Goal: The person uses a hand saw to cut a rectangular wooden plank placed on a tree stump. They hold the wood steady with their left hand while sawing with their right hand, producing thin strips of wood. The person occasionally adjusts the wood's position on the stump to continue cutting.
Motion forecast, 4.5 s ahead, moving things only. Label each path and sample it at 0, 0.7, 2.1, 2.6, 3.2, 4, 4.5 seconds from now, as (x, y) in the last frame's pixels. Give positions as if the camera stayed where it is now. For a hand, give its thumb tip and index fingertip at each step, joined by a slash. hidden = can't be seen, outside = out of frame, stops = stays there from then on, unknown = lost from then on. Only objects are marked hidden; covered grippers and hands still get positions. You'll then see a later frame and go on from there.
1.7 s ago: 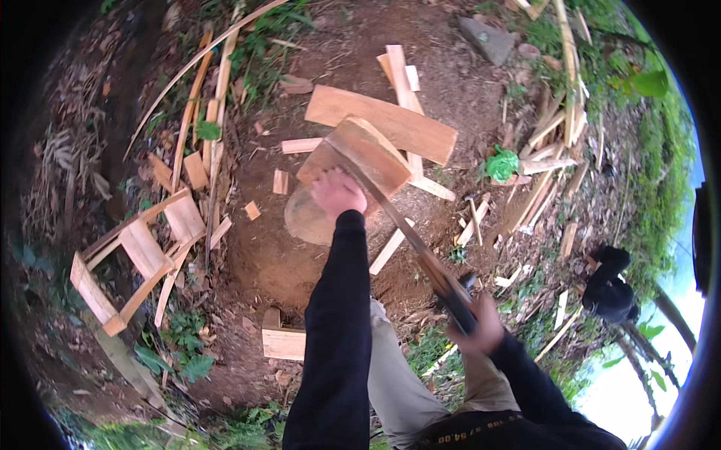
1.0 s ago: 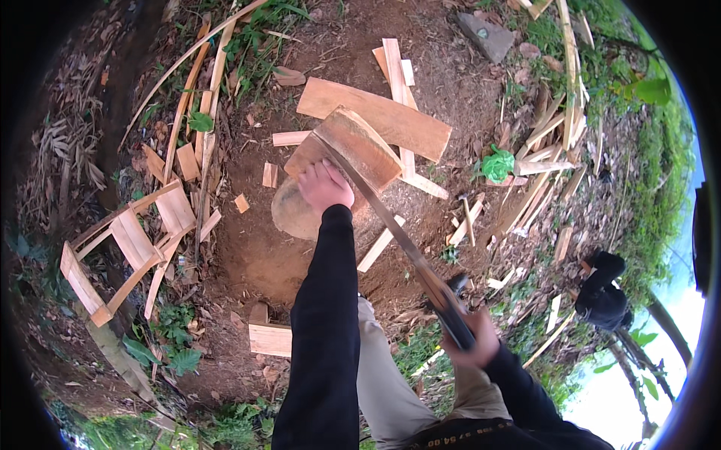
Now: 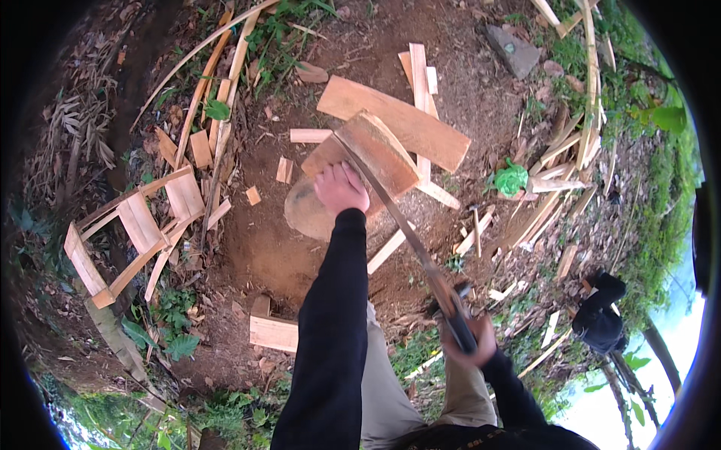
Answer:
hand saw with black handle: (410, 236) (412, 237) (407, 227) (439, 273) (423, 256) (440, 281) (409, 226)
right hand: (441, 330)/(454, 331) (441, 318)/(445, 316) (422, 308)/(435, 307) (446, 345)/(452, 344) (435, 339)/(446, 337) (456, 366)/(463, 369) (431, 303)/(443, 307)

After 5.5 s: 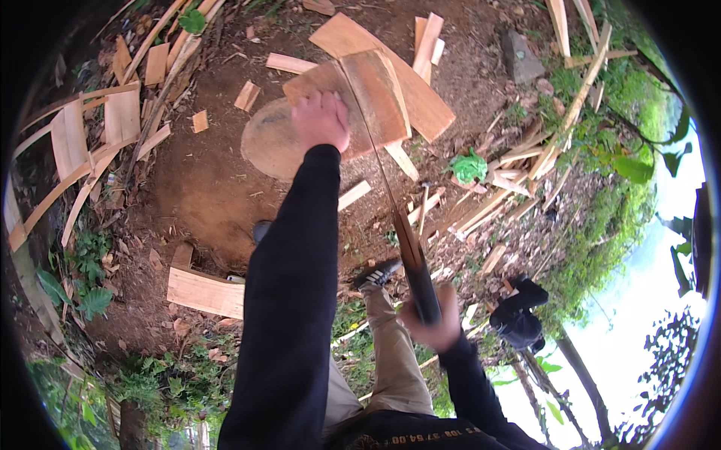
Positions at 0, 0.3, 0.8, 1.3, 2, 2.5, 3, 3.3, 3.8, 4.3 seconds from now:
hand saw with black handle: (395, 208) (405, 238) (382, 183) (404, 225) (401, 232) (408, 240) (387, 171) (383, 173) (408, 228) (433, 245)
right hand: (400, 305)/(415, 318) (408, 330)/(417, 332) (386, 271)/(402, 271) (408, 313)/(421, 318) (399, 323)/(413, 328) (420, 337)/(429, 341) (401, 291)/(413, 297) (395, 268)/(405, 271) (419, 320)/(429, 324) (428, 348)/(436, 352)

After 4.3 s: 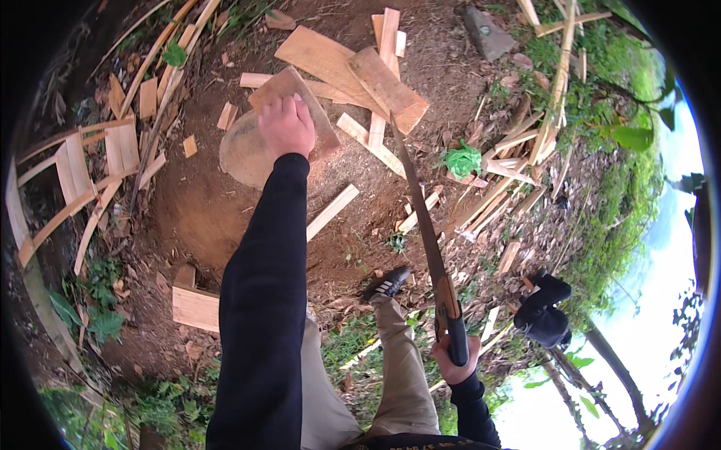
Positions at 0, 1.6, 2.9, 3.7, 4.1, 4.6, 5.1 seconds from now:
hand saw with black handle: (428, 236) (373, 370) (405, 279) (378, 304) (384, 313) (382, 319) (379, 324)
short wide reddish-brown plank: (294, 114) (298, 114) (300, 127) (289, 81) (290, 83) (290, 84) (285, 134)
left hand: (300, 100)/(296, 106) (194, 409)/(184, 411) (336, 111)/(331, 103) (289, 55)/(287, 56) (297, 106)/(296, 101) (285, 47)/(295, 40) (292, 100)/(294, 97)
right hand: (434, 348)/(444, 352) (361, 426)/(369, 416) (366, 331)/(366, 344) (346, 330)/(350, 344) (348, 332)/(352, 343) (351, 340)/(354, 354) (351, 345)/(356, 358)

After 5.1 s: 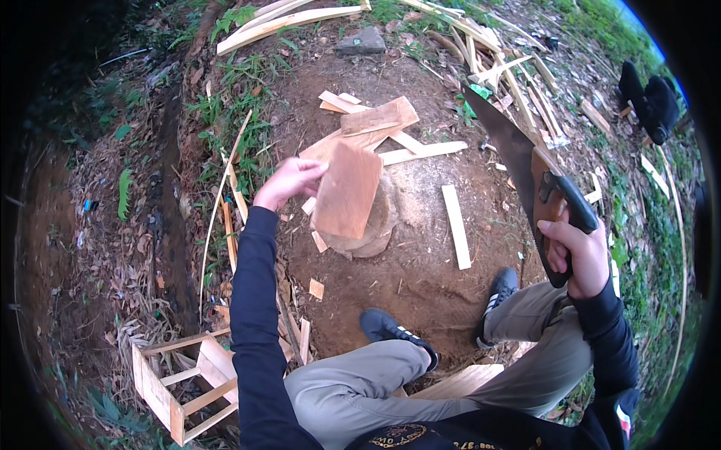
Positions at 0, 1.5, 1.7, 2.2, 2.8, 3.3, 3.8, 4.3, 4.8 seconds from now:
hand saw with black handle: (527, 171) (519, 178) (499, 181) (489, 187) (491, 191) (487, 189) (495, 190) (492, 193) (501, 190)
short wide reddish-brown plank: (348, 190) (358, 206) (358, 206) (361, 205) (329, 195) (342, 187) (344, 189) (346, 187) (341, 177)
narrow wooden offcut with pale edge: (371, 120) (317, 110) (339, 134) stops
left hand: (326, 166)/(330, 171) (266, 102)/(325, 90) (294, 131)/(305, 138) (362, 220)/(326, 191) (314, 185)/(300, 159) (337, 195)/(313, 152) (305, 172)/(303, 177) (332, 179)/(308, 162) (326, 199)/(326, 180)
right hand: (546, 225)/(566, 232) (540, 210)/(552, 212) (530, 203)/(535, 209) (526, 205)/(526, 209) (525, 207)/(527, 212) (526, 209)/(535, 222) (533, 209)/(539, 216) (529, 211)/(538, 225) (525, 211)/(525, 218)

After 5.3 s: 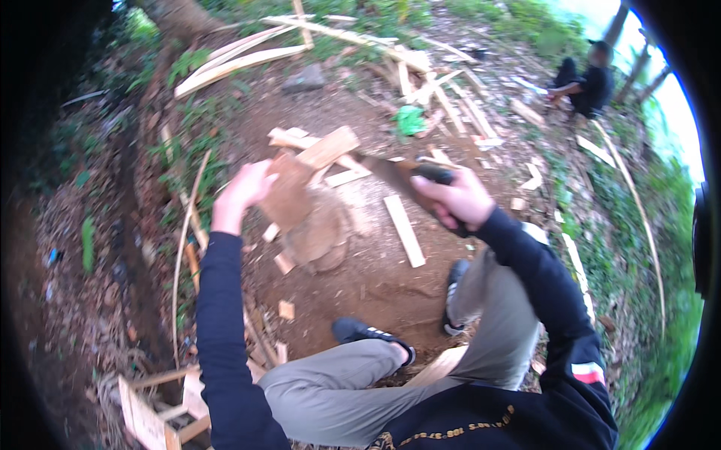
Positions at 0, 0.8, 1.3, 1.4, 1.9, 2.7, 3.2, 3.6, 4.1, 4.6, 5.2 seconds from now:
hand saw with black handle: (403, 175) (424, 170) (414, 174) (418, 175) (411, 178) (358, 215) (374, 212) (370, 210) (369, 208) (372, 212) (351, 222)
short wide reddish-brown plank: (284, 192) (281, 208) (281, 207) (284, 207) (291, 200) (290, 204) (290, 206) (289, 206) (299, 203) (293, 185) (298, 199)
left hand: (275, 175)/(270, 168) (280, 204)/(274, 190) (280, 203)/(273, 190) (280, 203)/(273, 191) (294, 196)/(281, 182) (284, 202)/(279, 187) (285, 202)/(278, 192) (284, 202)/(274, 191) (295, 200)/(290, 186) (291, 193)/(286, 169) (299, 200)/(280, 192)
right hand: (419, 183)/(437, 202) (421, 190)/(437, 207) (417, 190)/(435, 205) (420, 192)/(438, 206) (430, 200)/(450, 214) (401, 279)/(407, 283) (401, 277)/(414, 281) (399, 277)/(412, 280) (397, 277)/(413, 280) (404, 273)/(414, 277) (398, 288)/(409, 293)

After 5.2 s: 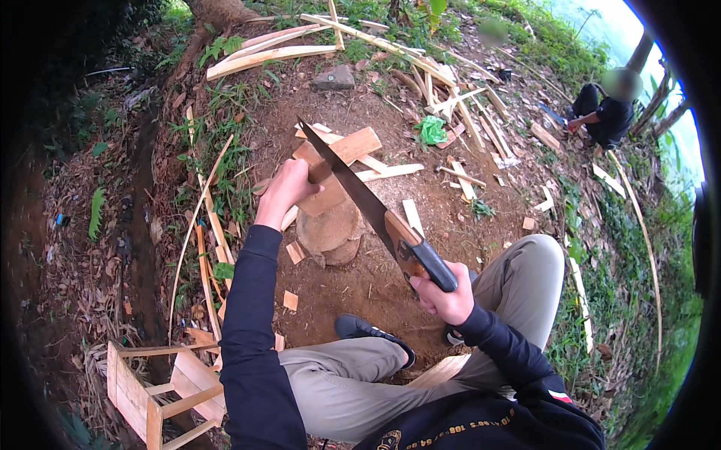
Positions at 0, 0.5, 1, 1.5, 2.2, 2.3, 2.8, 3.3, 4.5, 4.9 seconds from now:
hand saw with black handle: (374, 211) (377, 219) (375, 218) (372, 220) (379, 209) (372, 213) (372, 220) (368, 218) (389, 230) (389, 222)
short wide reddish-brown plank: (319, 189) (325, 192) (325, 192) (321, 195) (322, 194) (324, 192) (326, 193) (325, 193) (341, 196) (343, 193)
left hand: (320, 189)/(302, 179) (320, 191)/(306, 177) (321, 187)/(308, 177) (319, 190)/(306, 178) (319, 189)/(308, 180) (318, 190)/(306, 181) (325, 188)/(313, 176) (321, 186)/(312, 176) (338, 190)/(323, 172) (343, 182)/(332, 166)
right hand: (413, 281)/(423, 287) (407, 294)/(416, 295) (399, 293)/(409, 294) (395, 296)/(405, 298) (419, 257)/(428, 273) (405, 276)/(411, 275) (398, 292)/(410, 298) (392, 293)/(401, 297) (414, 294)/(417, 295) (407, 279)/(414, 283)

